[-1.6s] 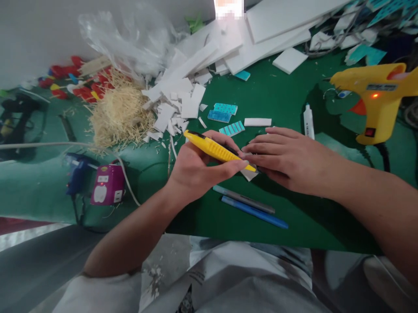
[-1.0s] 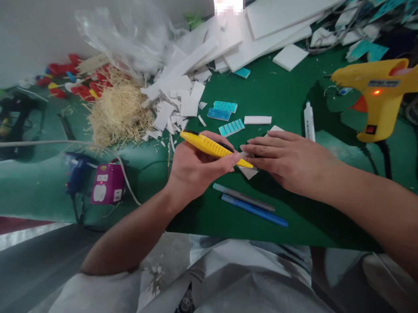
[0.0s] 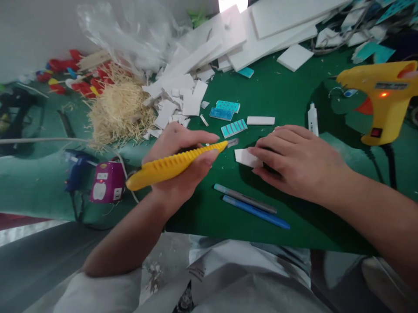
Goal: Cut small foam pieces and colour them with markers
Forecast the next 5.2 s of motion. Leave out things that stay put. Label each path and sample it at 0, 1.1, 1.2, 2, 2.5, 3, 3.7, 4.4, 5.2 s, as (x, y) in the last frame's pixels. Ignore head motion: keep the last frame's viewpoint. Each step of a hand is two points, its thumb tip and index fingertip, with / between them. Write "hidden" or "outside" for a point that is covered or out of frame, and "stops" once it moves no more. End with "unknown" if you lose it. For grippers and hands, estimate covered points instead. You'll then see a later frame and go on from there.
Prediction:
yellow utility knife: (180, 163) (206, 172) (206, 172) (212, 176) (216, 188) (216, 202) (193, 172) (198, 132) (198, 132)
white foam piece with angled corners: (248, 157) (248, 160) (248, 160) (249, 158) (246, 157) (245, 157) (247, 157) (252, 160) (250, 174)
left hand: (220, 150)/(220, 142) (245, 168)/(237, 160) (244, 167)/(237, 160) (244, 169)/(245, 162) (241, 169)/(250, 165) (239, 176)/(247, 173) (208, 151)/(211, 137) (242, 162)/(245, 152) (241, 174)/(238, 179)
right hand: (254, 165)/(250, 156) (256, 164)/(252, 159) (256, 163)/(251, 159) (256, 163)/(253, 157) (255, 164)/(252, 160) (255, 165)/(252, 162) (259, 160)/(245, 148) (267, 158)/(237, 143) (256, 173)/(249, 173)

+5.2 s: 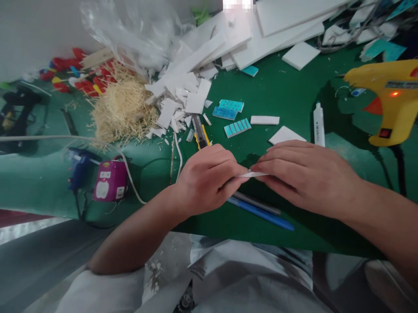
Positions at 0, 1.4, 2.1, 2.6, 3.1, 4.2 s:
yellow utility knife: (202, 136) (202, 136) (202, 136) (202, 136) (205, 147) (165, 106)
white foam piece with angled corners: (253, 175) (251, 149) (259, 140) (262, 132) (291, 130) (291, 130)
small white foam rectangle: (286, 136) (287, 140) (279, 144) (251, 169) (250, 169) (253, 161)
left hand: (245, 174)/(242, 180) (229, 146)/(234, 136) (242, 151)/(253, 134) (210, 146)/(202, 128) (206, 158)/(199, 128) (157, 122)/(156, 101)
right hand: (260, 174)/(252, 173) (279, 148)/(284, 131) (276, 149)/(269, 125) (264, 158)/(249, 152) (258, 175)/(245, 158) (268, 168)/(249, 158)

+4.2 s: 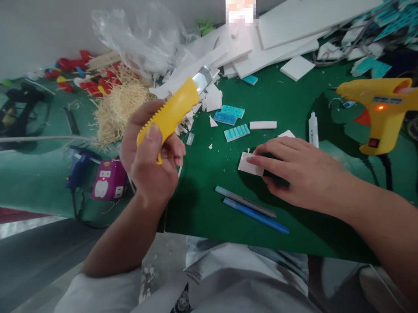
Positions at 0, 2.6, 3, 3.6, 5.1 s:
yellow utility knife: (173, 111) hidden (212, 177) (217, 176) hidden
right hand: (265, 172)/(247, 162) (264, 168)/(248, 147) (260, 169)/(249, 143) (260, 168)/(247, 149) (260, 170)/(248, 154)

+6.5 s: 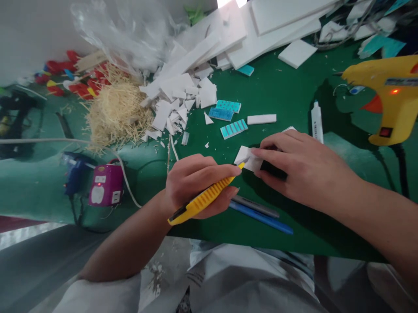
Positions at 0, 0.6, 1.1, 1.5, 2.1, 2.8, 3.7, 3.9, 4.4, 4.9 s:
yellow utility knife: (206, 196) (189, 208) (184, 211) (195, 206) (206, 197) (203, 204) (184, 213) (182, 211) (190, 196) (206, 191)
left hand: (237, 186)/(244, 178) (222, 187)/(231, 184) (219, 193)/(230, 184) (232, 193)/(237, 183) (242, 195)/(239, 175) (234, 191)/(237, 181) (221, 197)/(225, 188) (217, 193)/(222, 182) (221, 185)/(225, 173) (243, 194)/(239, 172)
right hand: (257, 165)/(249, 154) (258, 167)/(250, 157) (266, 164)/(237, 149) (258, 168)/(241, 148) (254, 167)/(242, 147) (253, 168)/(246, 154) (261, 167)/(244, 156) (268, 165)/(243, 153) (255, 171)/(243, 149) (262, 166)/(245, 145)

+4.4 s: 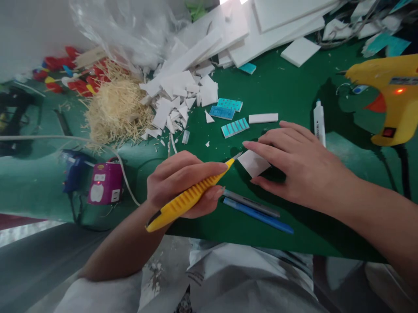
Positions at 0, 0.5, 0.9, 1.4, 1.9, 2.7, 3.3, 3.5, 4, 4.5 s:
yellow utility knife: (191, 196) (207, 190) (211, 187) (214, 192) (213, 200) (196, 212) (187, 211) (192, 210) (207, 200) (209, 198)
left hand: (222, 184)/(227, 172) (244, 194)/(241, 172) (245, 192)/(243, 170) (248, 191)/(247, 174) (243, 189)/(245, 178) (226, 187)/(235, 187) (224, 195)/(227, 184) (230, 197)/(233, 185) (245, 199)/(243, 179) (243, 195)/(243, 179)
right hand: (255, 170)/(244, 148) (263, 166)/(246, 144) (262, 164)/(245, 147) (257, 165)/(251, 154) (258, 163)/(253, 156) (259, 163)/(257, 157) (266, 167)/(238, 148) (256, 170)/(246, 145) (258, 166)/(247, 156) (259, 166)/(248, 156)

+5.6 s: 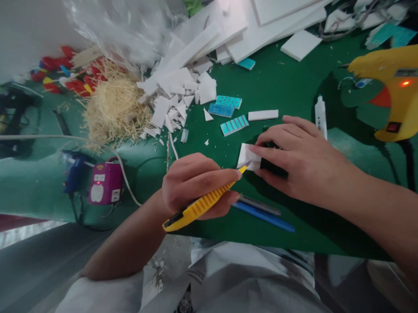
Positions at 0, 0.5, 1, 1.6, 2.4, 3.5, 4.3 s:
yellow utility knife: (204, 202) (209, 199) (209, 205) (204, 211) (198, 217) (201, 192) (210, 187)
left hand: (239, 191)/(240, 180) (244, 194)/(243, 178) (241, 192)/(245, 182) (233, 192)/(239, 185) (230, 195)/(235, 191) (239, 194)/(238, 172) (246, 194)/(243, 169)
right hand: (258, 163)/(249, 154) (259, 164)/(249, 153) (259, 164)/(249, 155) (260, 164)/(250, 156) (261, 164)/(250, 155) (265, 161)/(247, 129) (262, 160)/(246, 137)

